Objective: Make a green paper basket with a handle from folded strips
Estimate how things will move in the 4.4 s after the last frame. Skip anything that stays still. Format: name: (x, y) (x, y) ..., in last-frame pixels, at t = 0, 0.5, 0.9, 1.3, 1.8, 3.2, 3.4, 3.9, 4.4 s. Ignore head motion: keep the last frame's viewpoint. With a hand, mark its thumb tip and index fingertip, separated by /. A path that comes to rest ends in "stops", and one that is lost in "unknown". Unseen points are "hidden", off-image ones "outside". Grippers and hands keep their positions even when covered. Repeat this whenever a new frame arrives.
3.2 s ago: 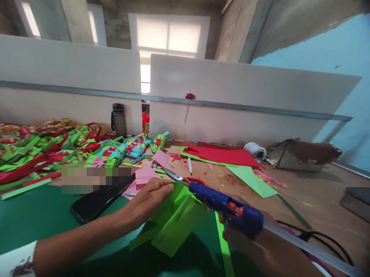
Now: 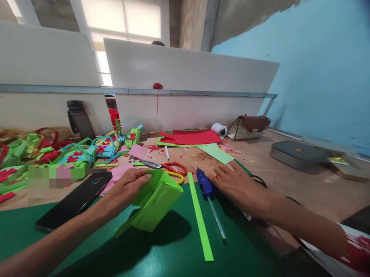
green paper basket: (156, 200) (153, 197) (152, 197) (155, 204) (162, 226) (154, 225) (153, 220) (162, 218) (163, 219)
long green paper strip: (199, 215) (201, 226) (188, 211) (189, 144) (195, 149) (224, 154) (207, 154) (210, 144) (212, 146)
left hand: (156, 176)/(157, 186) (155, 175)/(159, 183) (153, 172)/(156, 181) (156, 176)/(158, 188) (165, 193)/(173, 195) (160, 190)/(161, 205) (161, 187)/(163, 201) (170, 188)/(174, 196) (176, 198)/(176, 201)
right hand: (220, 183)/(210, 181) (190, 195)/(192, 201) (191, 177)/(193, 186) (187, 162)/(186, 156) (181, 160)/(183, 165) (182, 181)/(184, 183) (185, 170)/(187, 169) (180, 171)/(180, 171) (177, 176)/(176, 175)

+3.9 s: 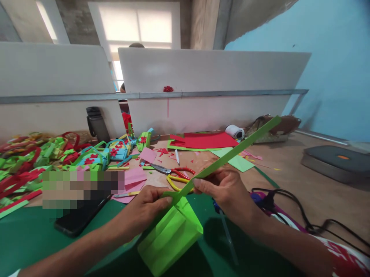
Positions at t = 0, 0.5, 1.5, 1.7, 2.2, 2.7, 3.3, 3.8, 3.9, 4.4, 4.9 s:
green paper basket: (171, 235) (172, 236) (175, 238) (174, 238) (178, 233) (178, 237) (177, 240) (179, 232) (181, 230) (183, 232) (183, 227)
long green paper strip: (227, 157) (227, 158) (242, 161) (223, 156) (242, 164) (229, 159) (247, 163) (199, 162) (197, 162) (183, 172) (172, 177)
left hand: (180, 201)/(184, 208) (186, 213)/(186, 214) (185, 206)/(180, 217) (184, 204)/(182, 213) (182, 204)/(188, 210) (183, 203)/(187, 210) (181, 206)/(183, 210) (182, 206)/(186, 206) (184, 207)/(188, 206) (184, 208)/(185, 207) (180, 202)/(181, 205)
right hand: (191, 182)/(191, 182) (188, 186)/(187, 186) (187, 190)/(187, 194) (185, 191)/(182, 193) (184, 199)/(175, 193) (182, 204)/(172, 196) (177, 211)/(182, 208) (181, 197)/(180, 204) (182, 195)/(180, 203) (182, 196)/(187, 204) (180, 197)/(191, 202)

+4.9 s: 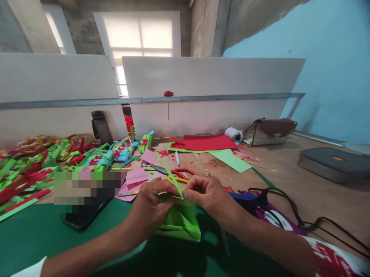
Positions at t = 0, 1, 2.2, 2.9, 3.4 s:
green paper basket: (181, 219) (178, 215) (177, 220) (176, 179) (180, 178)
long green paper strip: (172, 176) (178, 194) hidden (153, 142) (156, 138)
left hand: (179, 198)/(180, 201) (177, 192)/(180, 196) (177, 193)/(177, 203) (142, 148)/(143, 146) (159, 166)/(171, 169)
right hand: (179, 193)/(188, 198) (187, 195)/(182, 202) (189, 199)/(186, 210) (195, 171)/(199, 186) (195, 173)/(193, 182)

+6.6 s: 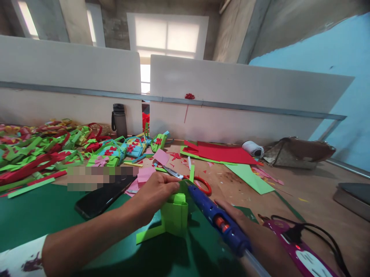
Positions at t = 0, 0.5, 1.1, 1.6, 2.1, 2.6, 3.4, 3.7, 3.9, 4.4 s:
green paper basket: (175, 210) (176, 210) (179, 211) (182, 214) (183, 217) (183, 216) (184, 220) (184, 219) stops
blue hot glue gun: (219, 218) (217, 221) (232, 205) (232, 228) stops
long green paper strip: (192, 174) (194, 175) (200, 180) (205, 183) (201, 176) (197, 170) (196, 193) (196, 191) (196, 187) (195, 186)
left hand: (186, 188)/(195, 190) (186, 189)/(196, 188) (184, 189)/(193, 192) (190, 193)/(197, 198) (193, 197)/(201, 201) (192, 196)/(201, 196) (197, 199)/(205, 204) (195, 199)/(206, 200) (195, 200)/(207, 197) (193, 200)/(202, 208)
right hand: (229, 236)/(212, 202) (227, 238)/(210, 203) (265, 220)/(235, 194) (219, 182)/(215, 174) unknown

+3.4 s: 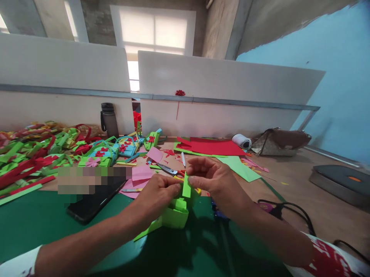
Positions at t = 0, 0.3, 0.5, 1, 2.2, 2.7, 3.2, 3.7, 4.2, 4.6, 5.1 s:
green paper basket: (177, 210) (178, 210) (178, 210) (178, 207) (175, 205) (175, 202) (176, 202) (181, 204) (185, 204) (185, 202) (187, 198)
long green paper strip: (187, 184) (187, 183) (187, 179) (186, 177) (186, 175) (183, 173) (185, 172) (185, 174) (185, 174) (184, 170) (186, 167)
left hand: (189, 190)/(197, 194) (188, 190)/(197, 190) (188, 191)/(198, 188) (186, 192)/(194, 198) (182, 189)/(188, 199) (180, 186)/(190, 191) (182, 188)/(189, 192) (180, 188)/(187, 192) (184, 188)/(184, 195) (185, 182)/(185, 189) (174, 179)/(180, 180)
right hand: (187, 179)/(188, 163) (190, 180)/(187, 158) (191, 175)/(194, 151) (188, 180)/(191, 150) (190, 180)/(195, 154) (195, 172)/(197, 156) (186, 182)/(186, 185) (189, 181)/(191, 192) (192, 180)/(190, 190) (188, 181)/(187, 185) (192, 179)/(189, 184)

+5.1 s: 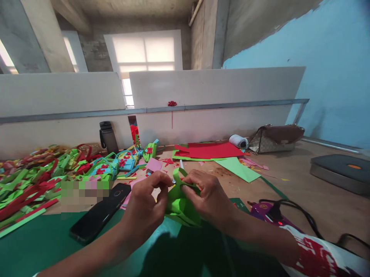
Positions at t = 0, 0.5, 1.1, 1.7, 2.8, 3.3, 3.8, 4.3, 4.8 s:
green paper basket: (182, 205) (180, 221) (182, 217) (181, 215) (181, 211) (182, 215) (182, 217) (181, 214) (180, 217)
left hand: (166, 188)/(172, 188) (179, 192)/(179, 192) (172, 190)/(179, 185) (173, 188)/(181, 191) (175, 188)/(175, 198) (173, 189)/(174, 200) (174, 192)/(173, 203) (173, 192)/(173, 203) (175, 194)/(177, 205)
right hand: (185, 186)/(183, 191) (183, 187)/(184, 197) (182, 190)/(180, 197) (181, 190)/(179, 198) (183, 189)/(177, 191) (185, 193)/(180, 199) (186, 193)/(182, 201) (189, 194)/(180, 197) (182, 196)/(179, 200)

